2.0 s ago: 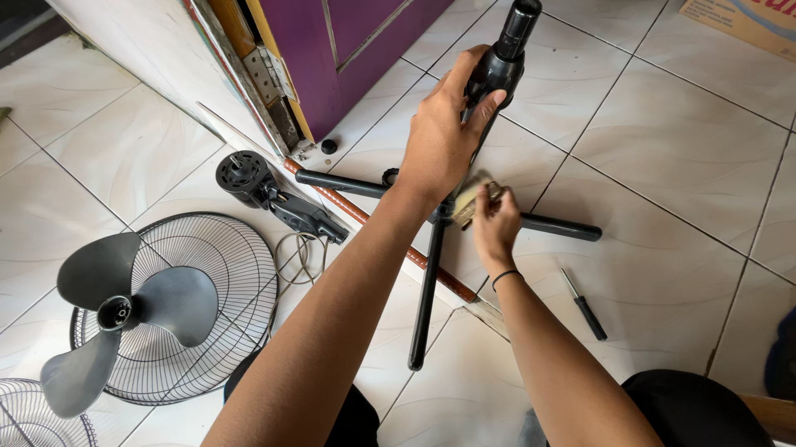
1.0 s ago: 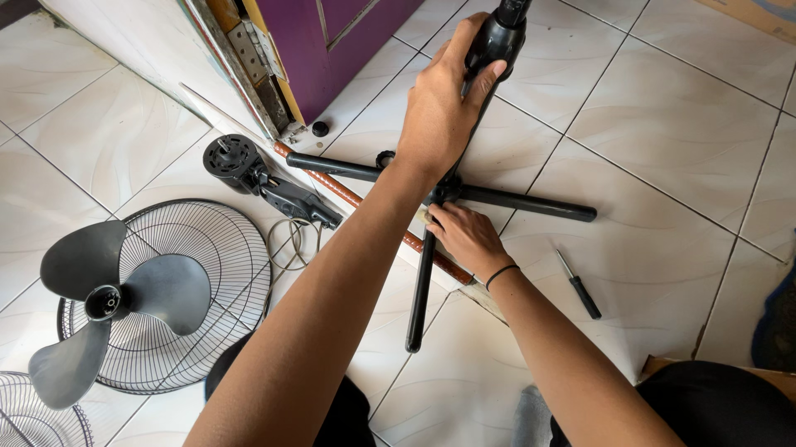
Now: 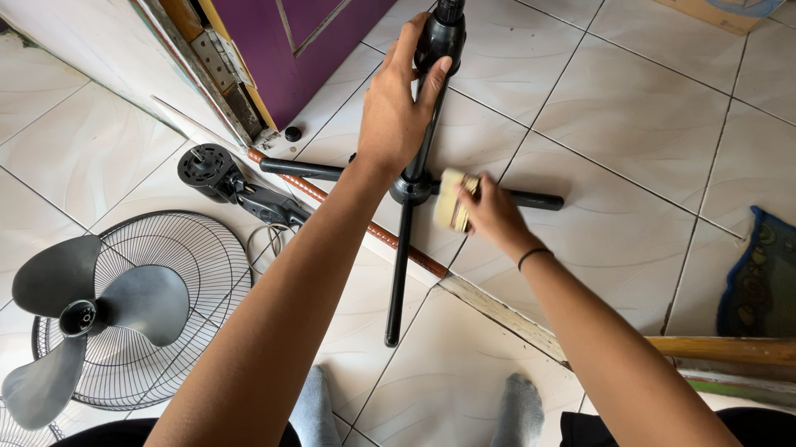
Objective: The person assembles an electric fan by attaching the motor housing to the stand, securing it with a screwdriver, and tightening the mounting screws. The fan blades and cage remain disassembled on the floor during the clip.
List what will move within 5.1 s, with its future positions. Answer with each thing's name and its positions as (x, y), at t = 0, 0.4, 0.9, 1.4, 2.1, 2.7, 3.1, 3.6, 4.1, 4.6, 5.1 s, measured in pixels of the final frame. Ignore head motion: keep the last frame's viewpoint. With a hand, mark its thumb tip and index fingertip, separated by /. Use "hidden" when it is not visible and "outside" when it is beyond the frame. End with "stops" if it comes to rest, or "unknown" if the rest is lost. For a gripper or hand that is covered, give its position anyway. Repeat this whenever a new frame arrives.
black fan stand with cross base: (427, 130) (429, 126) (429, 129) (427, 131) (427, 114) (429, 107) (422, 116) (422, 116) (417, 104) (433, 81) (419, 103)
wide brush with pale bristles: (456, 201) (437, 193) (501, 203) (454, 200) (422, 187) (409, 228) (416, 193) (392, 131) (404, 179) (417, 112) (401, 136)
left hand: (455, 59)/(428, 12) (460, 72)/(430, 12) (461, 75)/(431, 11) (459, 76)/(428, 13) (458, 76)/(428, 14) (462, 80)/(424, 10) (442, 219)/(412, 185) (379, 127)/(376, 123) (393, 164)/(388, 169) (411, 104)/(403, 105) (400, 111)/(378, 104)
right hand: (454, 188)/(468, 190) (439, 172)/(454, 164) (501, 184)/(516, 175) (454, 179)/(464, 169) (433, 160)/(441, 164) (408, 208)/(417, 214) (417, 178)/(427, 179) (451, 112)/(457, 110) (439, 47)/(450, 24) stops

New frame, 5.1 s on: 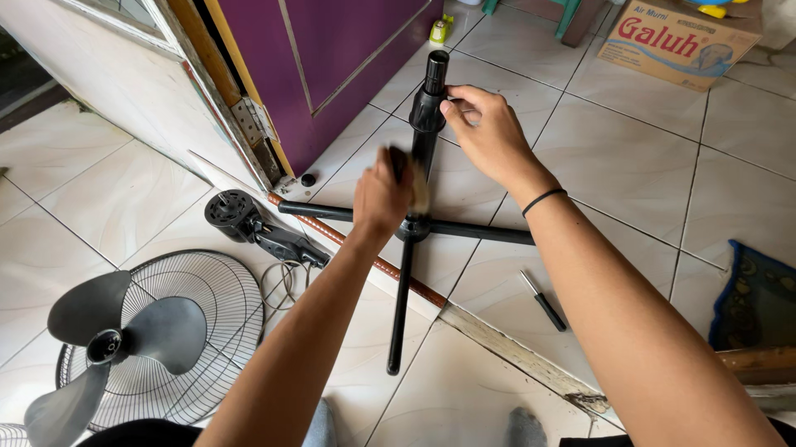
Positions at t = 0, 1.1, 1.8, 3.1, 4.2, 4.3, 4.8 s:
black fan stand with cross base: (423, 151) (424, 166) (427, 164) (427, 173) (429, 164) stops
wide brush with pale bristles: (408, 178) (495, 104) (488, 94) (406, 111) (401, 133) (399, 136) (447, 201)
left hand: (407, 158)/(389, 152) (438, 123)/(427, 85) (443, 123)/(428, 81) (402, 102)/(404, 98) (408, 127)/(391, 130) (405, 134)/(391, 132) (438, 216)/(430, 203)
right hand: (440, 108)/(445, 96) (489, 92)/(498, 99) (487, 83)/(492, 92) (450, 126)/(461, 83) (450, 131)/(457, 86) (449, 139)/(460, 91) (456, 208)/(447, 178)

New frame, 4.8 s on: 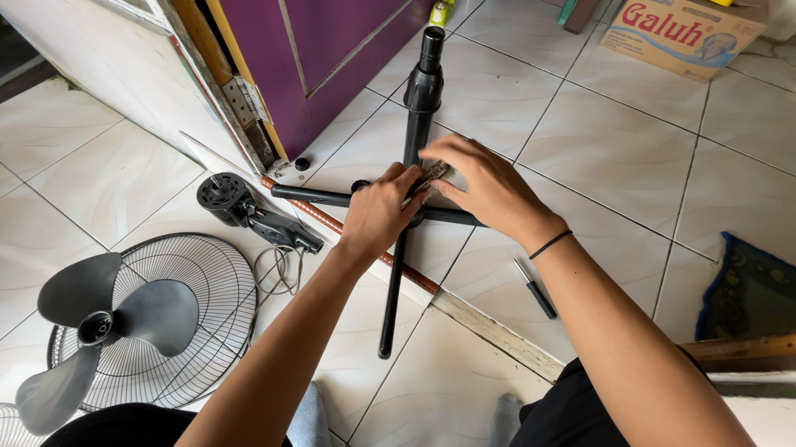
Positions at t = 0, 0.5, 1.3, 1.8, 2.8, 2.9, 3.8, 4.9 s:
wide brush with pale bristles: (429, 178) (508, 197) (549, 261) (546, 261) hidden hidden hidden hidden
left hand: (421, 194)/(412, 181) (449, 209)/(439, 178) (457, 219)/(452, 193) (451, 221)/(445, 196) (407, 194)/(399, 165) (405, 186)/(397, 155) (395, 173)/(385, 148) (389, 175)/(379, 151)
right hand: (437, 185)/(428, 153) (515, 192)/(520, 185) (567, 265)/(571, 264) (565, 264)/(574, 262) (439, 135)/(454, 113) (415, 112)/(439, 78) (419, 57)/(423, 37) (397, 88)/(414, 55)

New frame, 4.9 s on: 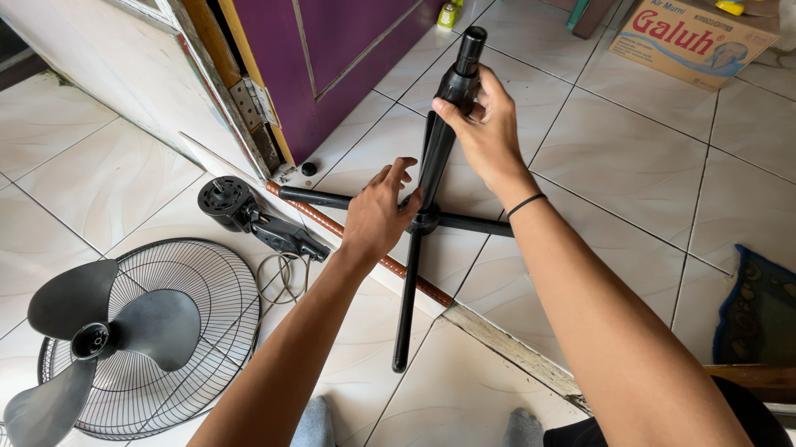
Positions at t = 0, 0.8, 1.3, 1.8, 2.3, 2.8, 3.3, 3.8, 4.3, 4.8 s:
black fan stand with cross base: (438, 149) (462, 144) (483, 155) (479, 156) (472, 162) (465, 160) (457, 153) stops
left hand: (419, 191)/(409, 165) (473, 169)/(453, 121) (500, 170)/(488, 126) (505, 169)/(485, 127) (493, 166)/(479, 137) (473, 148)/(464, 114) (452, 161)/(443, 128) (441, 165)/(433, 133) (442, 169)/(435, 139) (440, 171)/(432, 141)
right hand: (436, 103)/(454, 70) (453, 82)/(484, 59) (475, 89)/(527, 79) (482, 118)/(506, 89) (472, 119)/(488, 90) (474, 101)/(491, 87) (457, 92)/(475, 81) (458, 96)/(473, 83) stops

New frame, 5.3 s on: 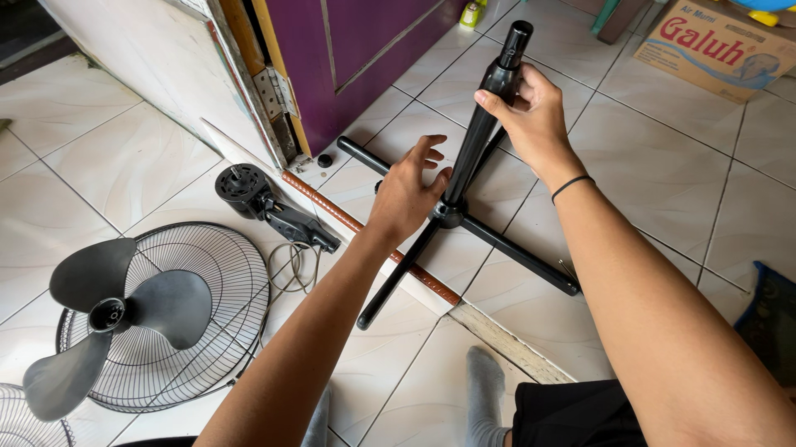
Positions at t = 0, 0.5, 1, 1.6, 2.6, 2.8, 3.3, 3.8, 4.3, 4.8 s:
black fan stand with cross base: (473, 147) (473, 183) stops
black fan motor housing with cord: (266, 205) (266, 205) (266, 205) (266, 205) (256, 199) (258, 199) (253, 196) (257, 196) (252, 191) (238, 173)
left hand: (447, 174)/(442, 142) (406, 184)/(398, 157) (344, 197)/(334, 164) (262, 217)/(246, 190) (256, 231)/(247, 216) (257, 230)/(247, 219) (248, 202)/(218, 198) (245, 200)/(220, 198) (233, 200)/(217, 204) (190, 188)/(190, 196)
right hand: (480, 97)/(493, 78) (518, 107)/(538, 114) (378, 168)/(384, 162) (277, 205)/(281, 184) (274, 232)/(287, 206) (272, 231)/(290, 212) (272, 229)/(285, 208) (271, 229)/(288, 207) (266, 227)/(284, 201) (249, 223)/(269, 196)

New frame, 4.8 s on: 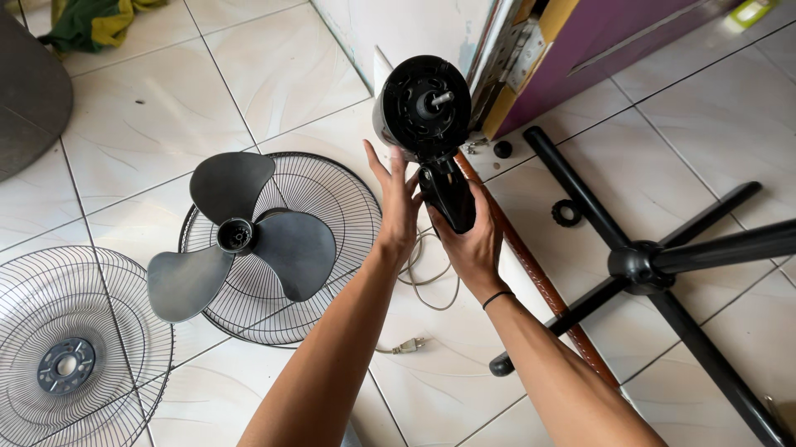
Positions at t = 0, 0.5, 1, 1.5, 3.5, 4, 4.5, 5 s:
black fan motor housing with cord: (432, 142) (499, 136) (691, 140) outside outside outside outside outside
left hand: (392, 151)/(365, 147) (443, 131)/(422, 104) (680, 148)/(571, 54) outside unknown
right hand: (428, 210)/(457, 183) (471, 230)/(514, 191) (592, 251)/(662, 207) outside unknown

